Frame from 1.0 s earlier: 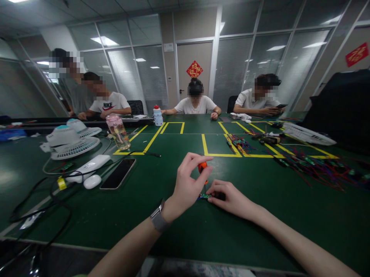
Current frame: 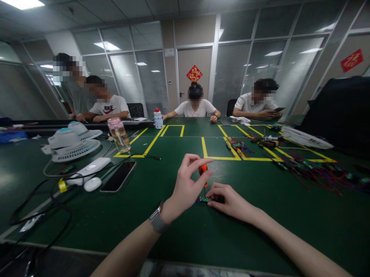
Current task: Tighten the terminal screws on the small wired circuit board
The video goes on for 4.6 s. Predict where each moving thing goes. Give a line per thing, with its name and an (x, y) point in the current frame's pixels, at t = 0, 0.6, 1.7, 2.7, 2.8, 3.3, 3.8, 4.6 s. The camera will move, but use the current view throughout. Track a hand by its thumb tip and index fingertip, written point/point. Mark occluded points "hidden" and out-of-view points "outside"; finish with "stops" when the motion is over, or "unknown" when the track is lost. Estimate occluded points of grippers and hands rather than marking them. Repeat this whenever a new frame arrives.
left hand: (208, 168)/(213, 159) (210, 170)/(214, 161) (210, 169)/(213, 158) (206, 167)/(213, 157) (209, 169)/(213, 160) (208, 169)/(212, 157) (205, 168)/(208, 153) (203, 165)/(209, 154)

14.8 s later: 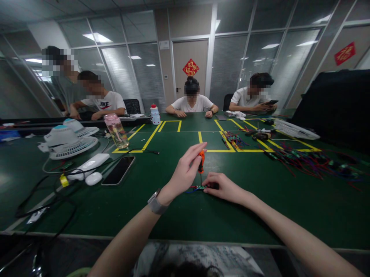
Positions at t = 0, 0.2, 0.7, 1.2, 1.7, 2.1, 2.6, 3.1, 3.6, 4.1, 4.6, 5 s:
left hand: (203, 158)/(210, 146) (205, 159)/(208, 151) (200, 155)/(206, 146) (203, 157)/(205, 147) (198, 154)/(201, 146) (199, 154)/(202, 145) (200, 156)/(204, 145) (204, 159)/(206, 149) (201, 156)/(205, 144) (204, 158)/(207, 150) (200, 155)/(205, 147) (203, 158)/(208, 150)

